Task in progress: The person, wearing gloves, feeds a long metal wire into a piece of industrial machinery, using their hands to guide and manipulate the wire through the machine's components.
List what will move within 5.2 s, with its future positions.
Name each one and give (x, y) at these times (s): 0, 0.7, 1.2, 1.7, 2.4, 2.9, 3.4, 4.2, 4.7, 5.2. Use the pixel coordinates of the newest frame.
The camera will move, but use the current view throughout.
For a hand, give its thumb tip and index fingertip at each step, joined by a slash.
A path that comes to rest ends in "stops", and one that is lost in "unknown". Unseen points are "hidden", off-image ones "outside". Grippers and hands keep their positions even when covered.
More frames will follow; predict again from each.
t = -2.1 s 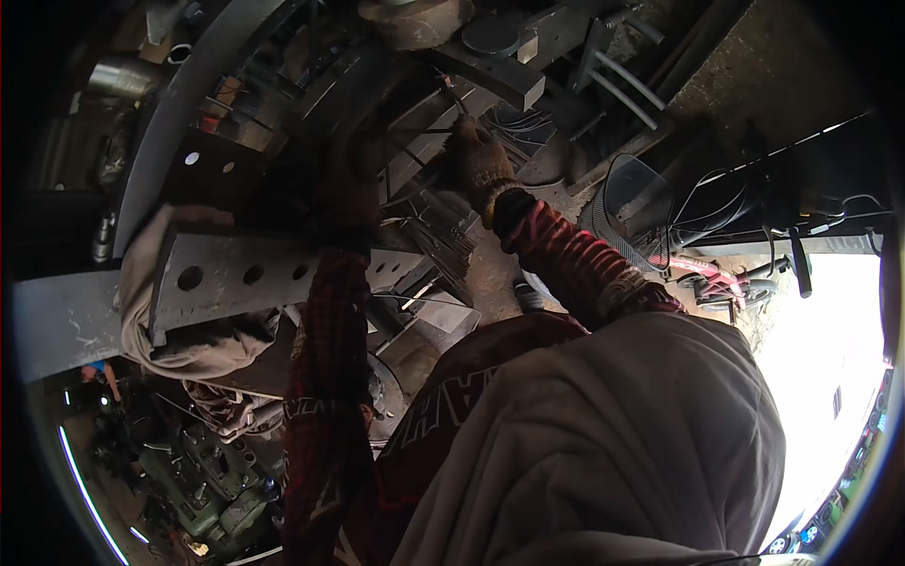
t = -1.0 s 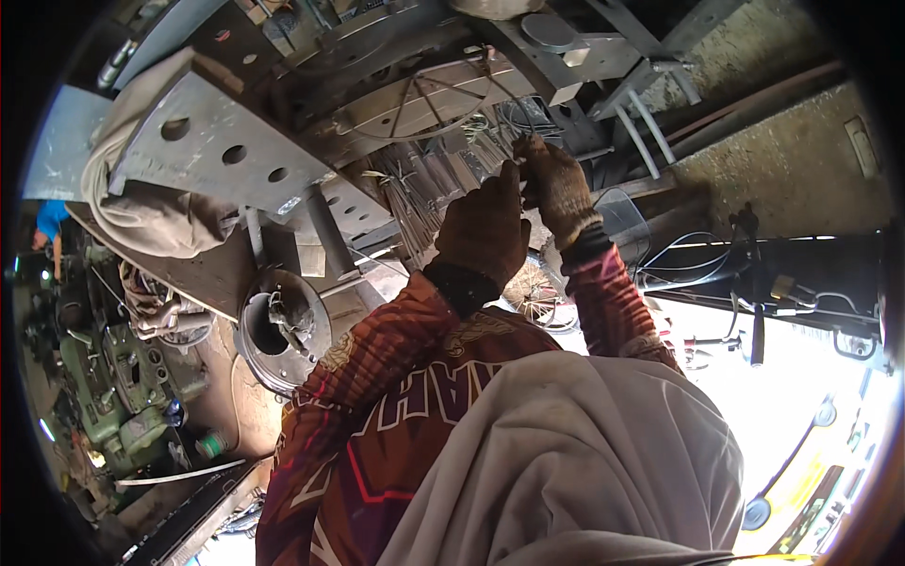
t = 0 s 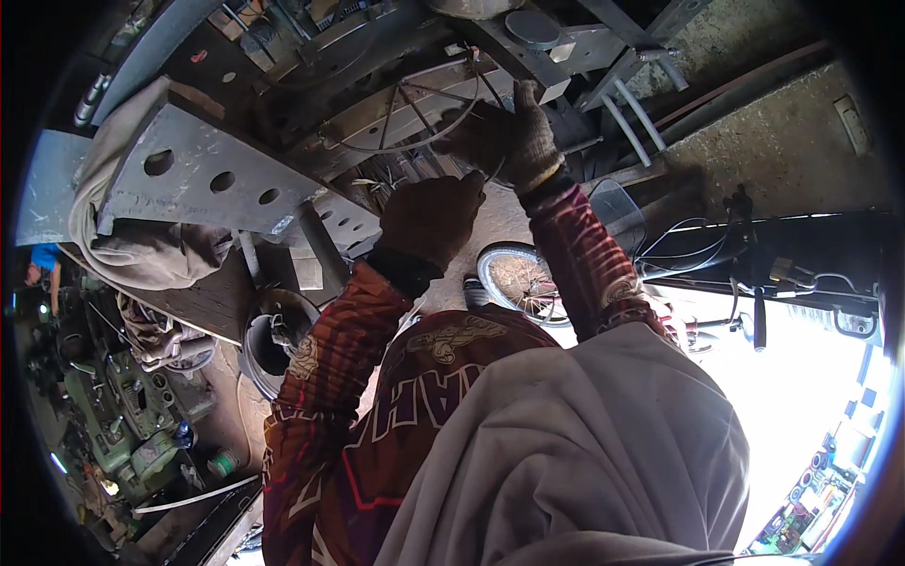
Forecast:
short thin metal rod: (493, 171) hidden hidden hidden hidden hidden hidden hidden hidden (300, 265)
left hand: (479, 201)/(480, 180) (438, 160)/(446, 135) (452, 144)/(453, 121) (438, 139)/(450, 108) (470, 149)/(458, 118) (427, 171)/(419, 154) (475, 188)/(471, 172) (438, 177)/(441, 152) (470, 180)/(461, 169) (344, 328)/(333, 300)
right hand: (523, 83)/(461, 103) (510, 74)/(456, 75) (485, 76)/(448, 90) (443, 118)/(453, 98) (454, 120)/(461, 98) (462, 104)/(451, 119) (492, 114)/(492, 100) (472, 113)/(460, 120) (480, 140)/(475, 120) (315, 266)/(308, 251)

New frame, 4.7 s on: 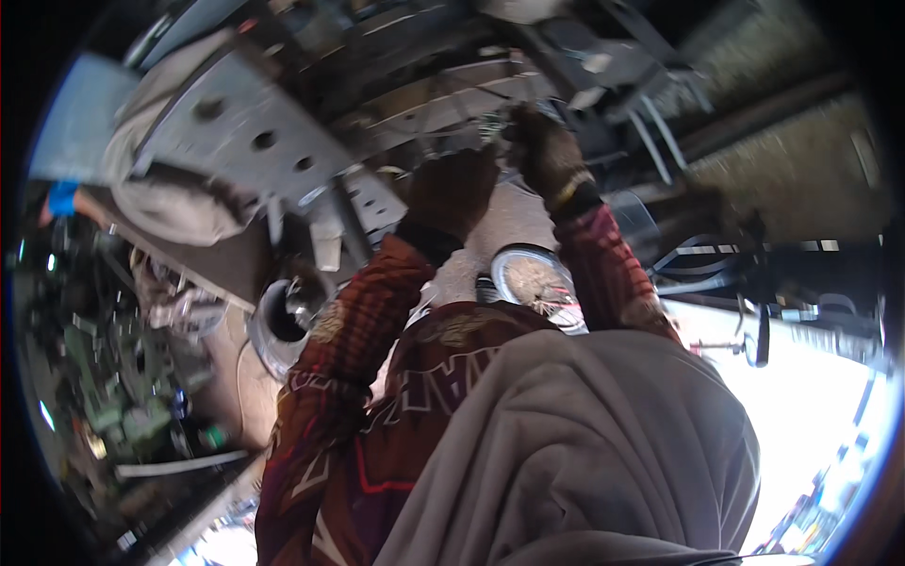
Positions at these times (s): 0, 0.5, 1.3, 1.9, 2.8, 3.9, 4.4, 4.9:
short thin metal rod: hidden (331, 229) (440, 231) hidden hidden hidden hidden hidden
long thin metal rod: hidden hidden hidden hidden hidden (493, 191) (535, 173) (546, 137)
left hand: (499, 172)/(491, 161) (365, 296)/(358, 267) (282, 332)/(264, 320) (259, 340)/(224, 329) (418, 101)/(420, 77) (428, 98)/(425, 80) (446, 86)/(426, 71) (433, 77)/(412, 74)
right hand: (511, 137)/(508, 119) (348, 230)/(340, 216) (432, 250)/(427, 245) (487, 291)/(473, 274) (498, 186)/(509, 179) (492, 229)/(484, 236) (541, 233)/(545, 204) (566, 204)/(557, 166)

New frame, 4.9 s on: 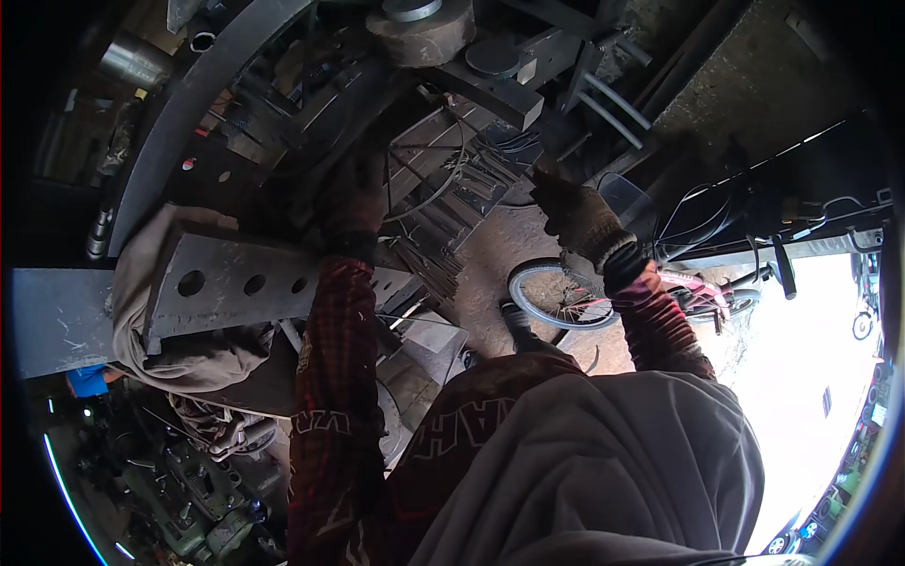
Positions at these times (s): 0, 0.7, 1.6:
long thin metal rod: (509, 164) (423, 206) hidden
right hand: (553, 220)/(531, 188) (440, 216)/(443, 200) (425, 196)/(421, 184)

